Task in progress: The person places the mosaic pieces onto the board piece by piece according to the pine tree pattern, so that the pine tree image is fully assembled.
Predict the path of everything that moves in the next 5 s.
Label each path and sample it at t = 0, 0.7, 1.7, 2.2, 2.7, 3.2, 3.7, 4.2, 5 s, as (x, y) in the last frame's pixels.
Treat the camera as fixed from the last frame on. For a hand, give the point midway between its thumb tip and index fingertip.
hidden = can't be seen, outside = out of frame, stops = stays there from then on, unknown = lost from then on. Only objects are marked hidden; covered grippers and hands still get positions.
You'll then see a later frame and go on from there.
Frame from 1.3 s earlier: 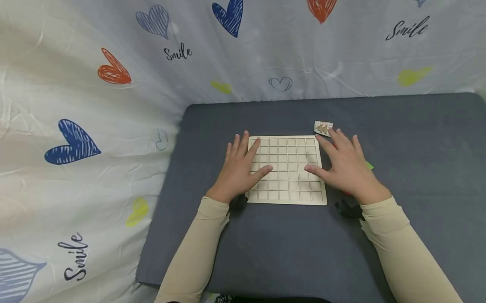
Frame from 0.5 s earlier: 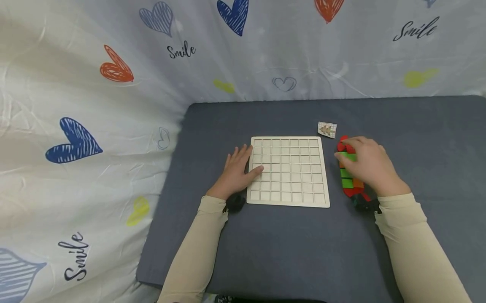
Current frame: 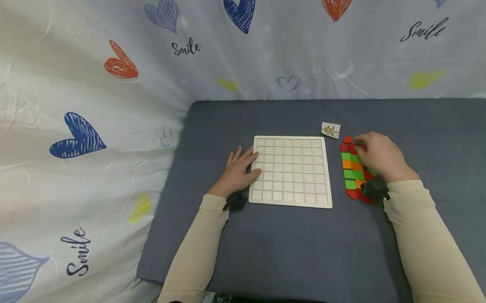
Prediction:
red triangle tile: hidden hidden (350, 140) (339, 135) (315, 135) (296, 137) (291, 139) (289, 143) (288, 143)
right hand: (354, 145) (350, 145) (345, 144) (334, 138) (311, 137) (292, 139) (286, 141) (286, 145) (299, 147)

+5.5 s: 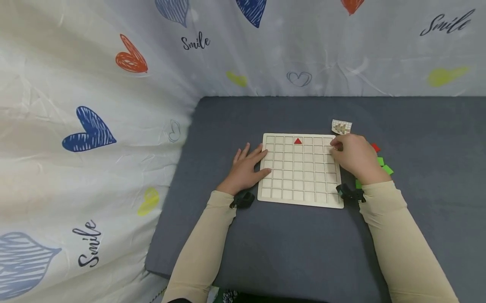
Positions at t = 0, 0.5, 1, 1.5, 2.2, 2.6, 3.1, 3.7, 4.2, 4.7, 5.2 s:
green square tile: (356, 155) (356, 155) (356, 154) (351, 155) (339, 151) (320, 147) (301, 149) stops
right hand: (330, 147) (347, 152) (353, 155) (348, 154) (336, 151) (317, 147) (299, 150) (295, 152) (295, 151) (296, 153) (307, 151)

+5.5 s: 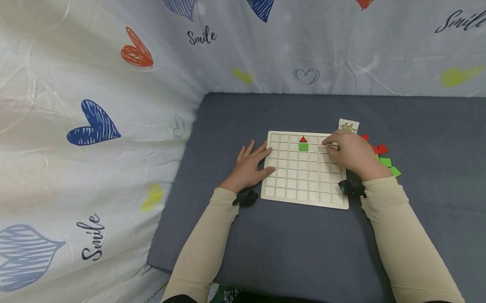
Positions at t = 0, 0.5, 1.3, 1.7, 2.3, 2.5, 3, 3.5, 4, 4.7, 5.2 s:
red quarter-circle tile: (359, 146) (359, 146) (359, 146) (359, 149) (358, 151) (355, 149) (332, 144) (317, 144) (314, 146) stops
right hand: (324, 146) (348, 144) (357, 147) (358, 149) (354, 155) (350, 152) (331, 147) (315, 146) (312, 147) (310, 148) (316, 146)

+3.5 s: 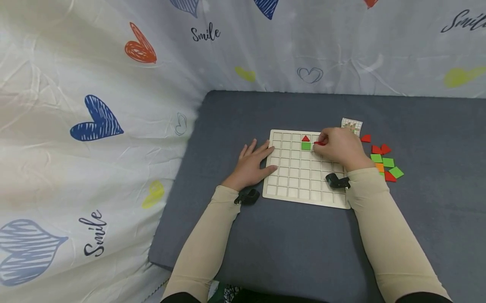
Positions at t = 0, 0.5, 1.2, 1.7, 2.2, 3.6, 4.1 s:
red quarter-circle tile: (367, 139) (367, 139) (367, 139) (367, 139) hidden (357, 143) (353, 146)
right hand: (318, 145) (315, 147) (312, 147) (319, 145) (343, 138) (355, 146) (350, 149)

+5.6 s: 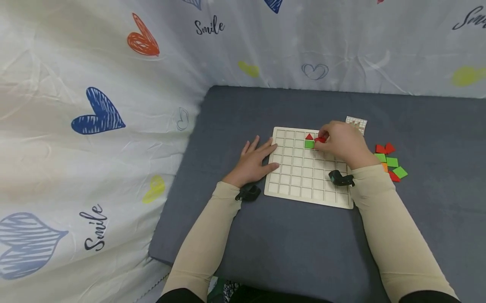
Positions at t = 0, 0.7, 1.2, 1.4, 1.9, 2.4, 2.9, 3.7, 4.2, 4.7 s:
red quarter-circle tile: (321, 139) (298, 142) stops
right hand: (318, 141) (295, 145) (295, 146) (295, 146) (303, 147) (321, 151) (340, 155) (366, 164) (367, 164) (362, 162)

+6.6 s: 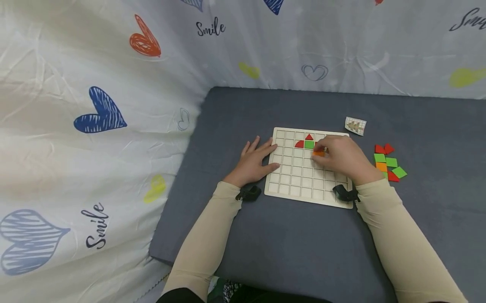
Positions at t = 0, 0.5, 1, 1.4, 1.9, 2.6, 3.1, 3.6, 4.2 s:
orange square tile: (319, 153) (309, 153) stops
right hand: (313, 155) (304, 156) (304, 155) (304, 146) (304, 147) (318, 148) (345, 147) (361, 163) (368, 171)

